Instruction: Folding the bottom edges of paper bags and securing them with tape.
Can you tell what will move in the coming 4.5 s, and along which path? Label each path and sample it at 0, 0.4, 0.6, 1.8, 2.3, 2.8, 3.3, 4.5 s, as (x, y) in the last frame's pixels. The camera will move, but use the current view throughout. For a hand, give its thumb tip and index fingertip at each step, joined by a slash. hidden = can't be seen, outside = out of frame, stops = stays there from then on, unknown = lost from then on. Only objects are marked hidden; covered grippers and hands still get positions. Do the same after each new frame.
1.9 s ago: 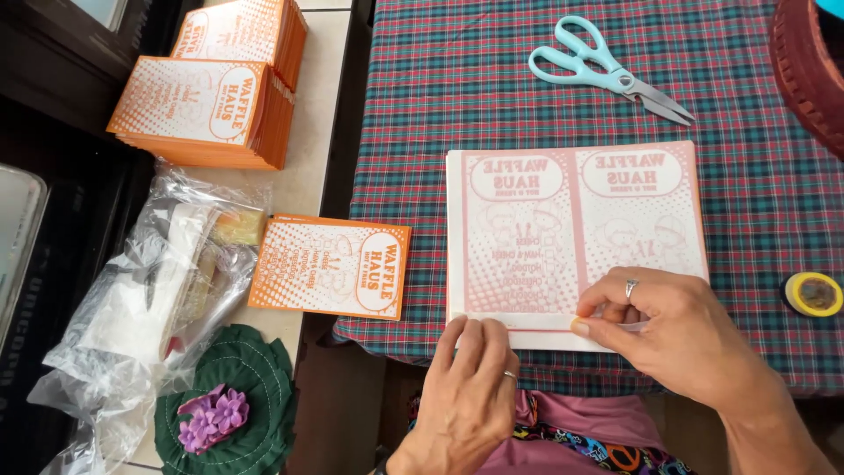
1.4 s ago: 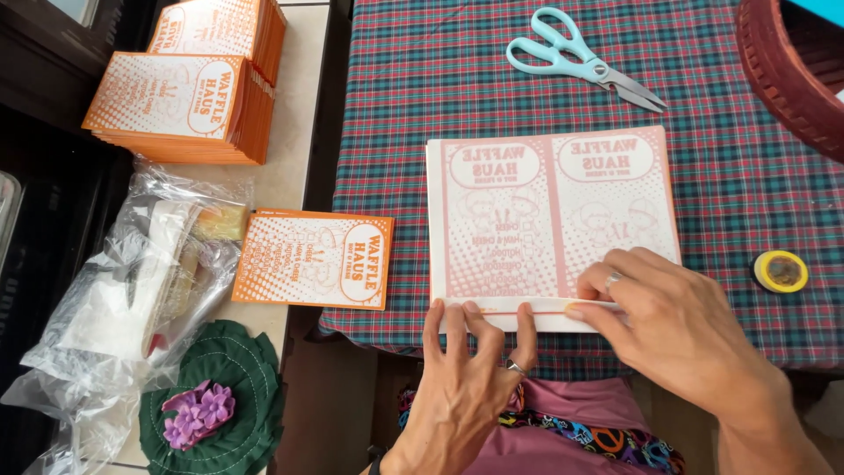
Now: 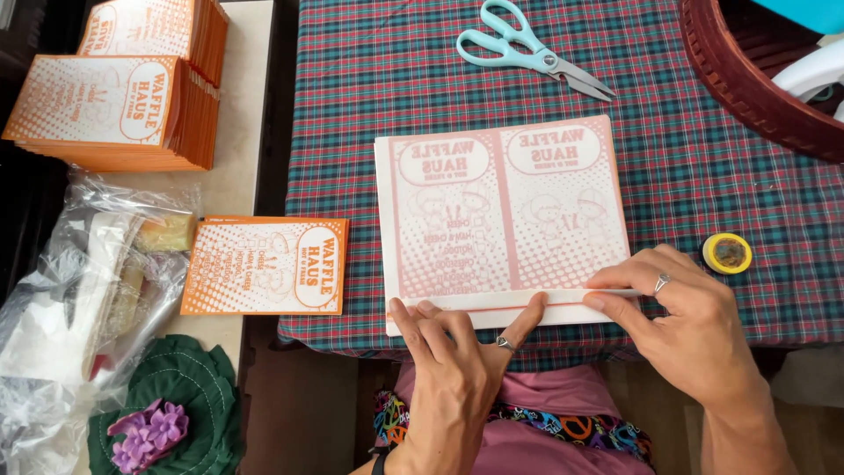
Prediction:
orange and white Waffle Haus paper bag sheet: (508, 215) (506, 216) (507, 215) (503, 218) (505, 219) (505, 221) (505, 223) (496, 228)
small yellow tape roll: (727, 253) (727, 253) (727, 253) (586, 311) (604, 311) (632, 309) (639, 308) (528, 329)
left hand: (434, 323)/(550, 300) (430, 325)/(550, 302) (425, 325)/(550, 300) (438, 331)/(545, 300) (445, 333)/(542, 299) (450, 336)/(544, 299) (453, 340)/(546, 301) (454, 350)/(479, 310)
right hand: (586, 299)/(592, 289) (580, 298)/(594, 292) (598, 301)/(610, 286) (566, 331)/(572, 299) (585, 328)/(596, 295) (613, 326)/(625, 290) (623, 326)/(633, 287) (520, 345)/(519, 313)

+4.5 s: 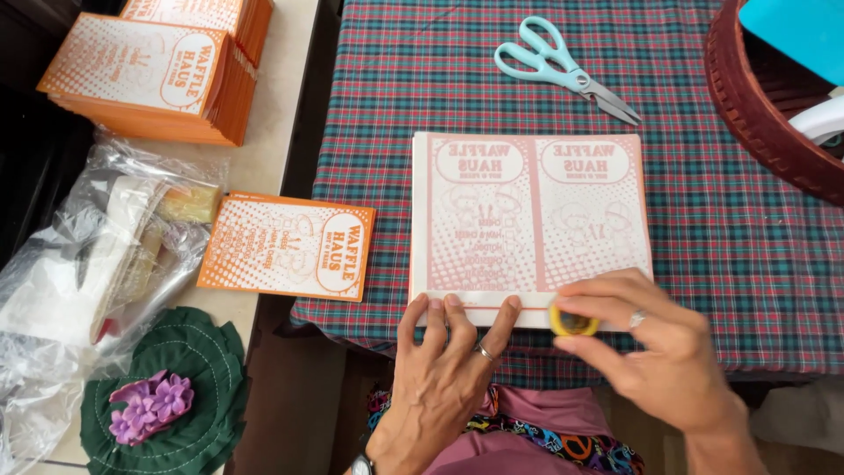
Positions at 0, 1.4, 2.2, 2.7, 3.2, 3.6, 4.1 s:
small yellow tape roll: (574, 318) (537, 315) (447, 296) (394, 284) (405, 278) (420, 291) (423, 286)
left hand: (482, 340)/(514, 301) (500, 338)/(498, 300) (536, 350)/(527, 310) (410, 293)/(398, 272) (417, 288)/(407, 269) (436, 303)/(427, 285) (437, 296)/(429, 276)
right hand: (555, 338)/(558, 305) (518, 338)/(538, 290) (539, 331)/(537, 307) (530, 318)/(534, 298) (530, 313)/(534, 297) stops

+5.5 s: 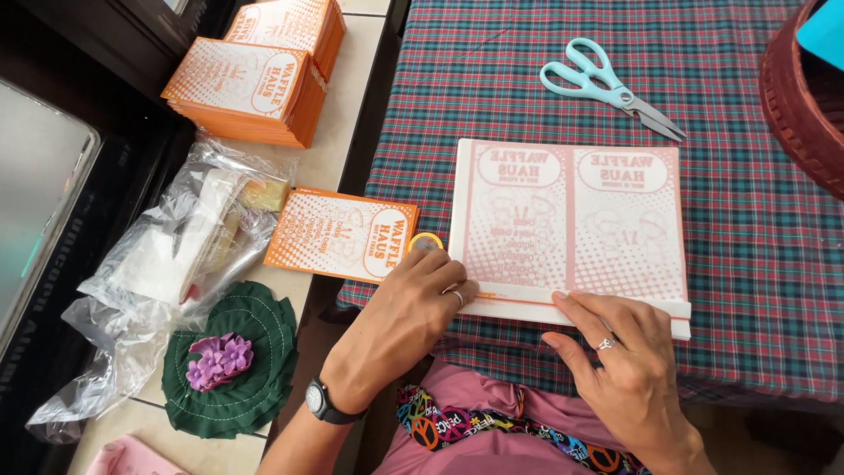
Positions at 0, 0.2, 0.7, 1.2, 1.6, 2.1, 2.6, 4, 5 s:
orange and white Waffle Haus paper bag sheet: (570, 227) (571, 229) (582, 233) (566, 244) (570, 208) (569, 206) (569, 209) (562, 204) (564, 202)
left hand: (473, 299)/(468, 300) (462, 295)/(456, 307) (483, 308)/(480, 308) (496, 319)/(512, 305) (571, 298)/(577, 285) (583, 301)/(585, 316) (657, 317)/(627, 305) (631, 292)/(608, 297) (633, 296)/(622, 259)
right hand: (549, 331)/(557, 297) (548, 331)/(557, 295) (547, 283)/(548, 293) (605, 309)/(596, 302) (652, 299)/(648, 295) (655, 309)/(657, 306) (647, 312)/(655, 311) (655, 302)/(663, 302) (698, 317)/(695, 307)

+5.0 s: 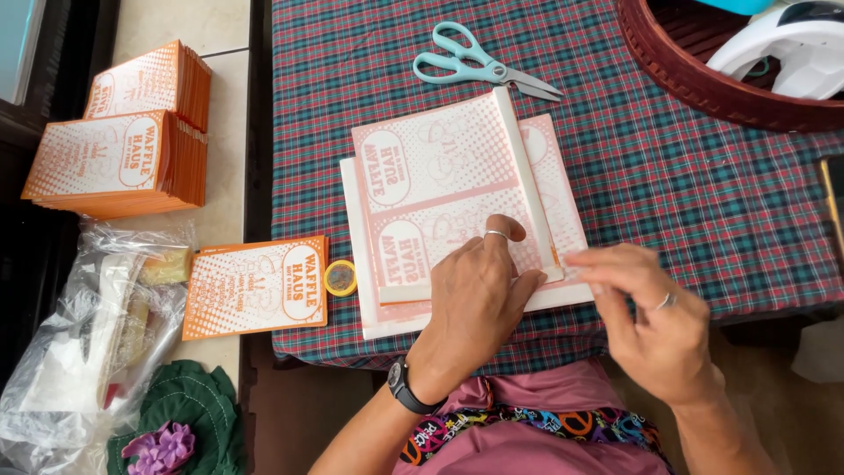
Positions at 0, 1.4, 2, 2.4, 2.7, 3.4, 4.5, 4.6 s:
small yellow tape roll: (340, 277) (340, 277) (340, 277) (340, 277) (340, 277) (340, 277) (333, 279) (435, 296)
left hand: (539, 272)/(517, 240) (398, 306)/(388, 313) (393, 302)/(380, 319) (393, 305)/(376, 314) (402, 327)/(420, 298) (408, 344)/(411, 301) (336, 301)/(343, 272) (453, 327)/(453, 295)
right hand: (590, 282)/(582, 275) (509, 321)/(503, 292) (515, 309)/(504, 290) (520, 306)/(505, 290) (519, 313)/(505, 287) (529, 306)/(498, 298) (526, 307)/(503, 299) (522, 314)/(503, 299)

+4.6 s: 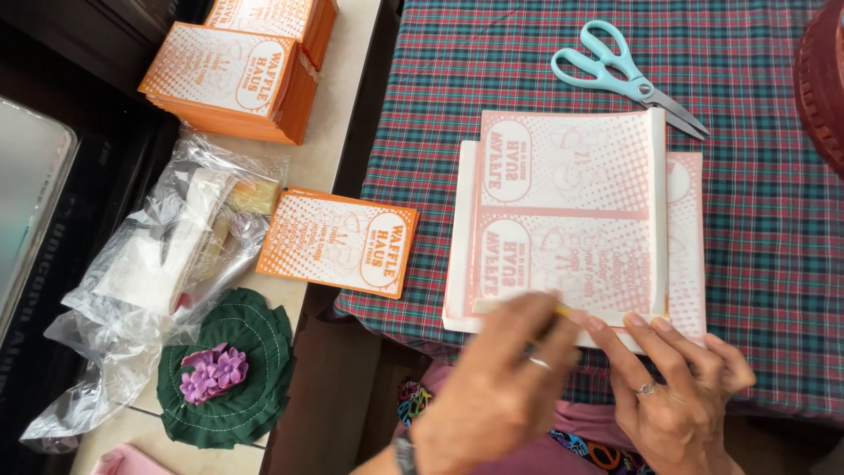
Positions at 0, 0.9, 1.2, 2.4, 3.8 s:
small yellow tape roll: (554, 311) (424, 289) (584, 314) (501, 297) (660, 350)
left hand: (567, 349)/(576, 317) (438, 300)/(434, 272) (579, 352)/(592, 312) (507, 320)/(515, 290) (605, 365)/(574, 319)
right hand: (612, 349)/(597, 327) (653, 345)/(629, 330) (681, 360)/(673, 328) (680, 361)/(664, 324) (613, 351)/(652, 340)

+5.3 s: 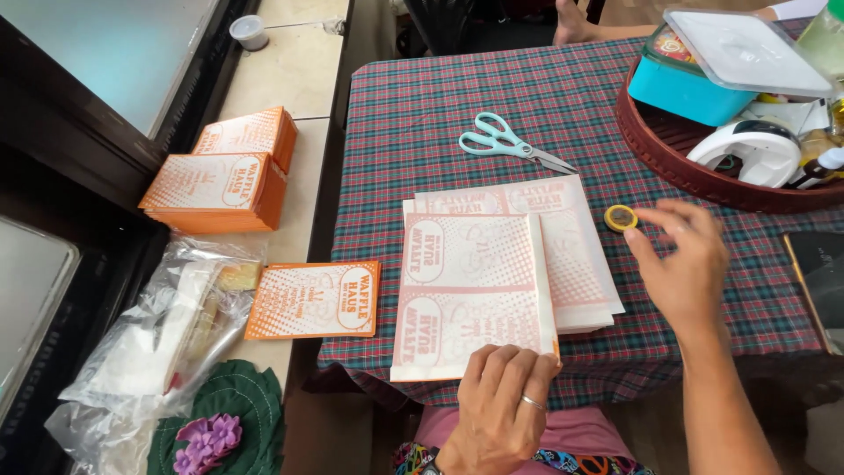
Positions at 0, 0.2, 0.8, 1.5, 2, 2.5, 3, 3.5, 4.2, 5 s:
orange and white Waffle Haus paper bag sheet: (475, 292) (491, 308) (488, 372) (500, 362) (498, 377) (502, 376) (510, 347) (500, 241) stops
left hand: (558, 360)/(551, 360) (579, 389)/(573, 379) (521, 322)/(516, 287) (494, 314)/(493, 314) (495, 336)/(491, 332) (497, 336)/(491, 336) (493, 316)/(490, 314) (468, 309)/(474, 304) (480, 314)/(475, 308) (477, 297)/(485, 287)
right hand: (631, 232)/(638, 209) (591, 287)/(586, 292) (552, 349)/(546, 326) (565, 375)/(558, 358) (571, 382)/(568, 372) (572, 377)/(568, 369) (569, 349)/(574, 321) (550, 305)/(539, 300) (548, 302)/(534, 301) (561, 302)/(550, 296)

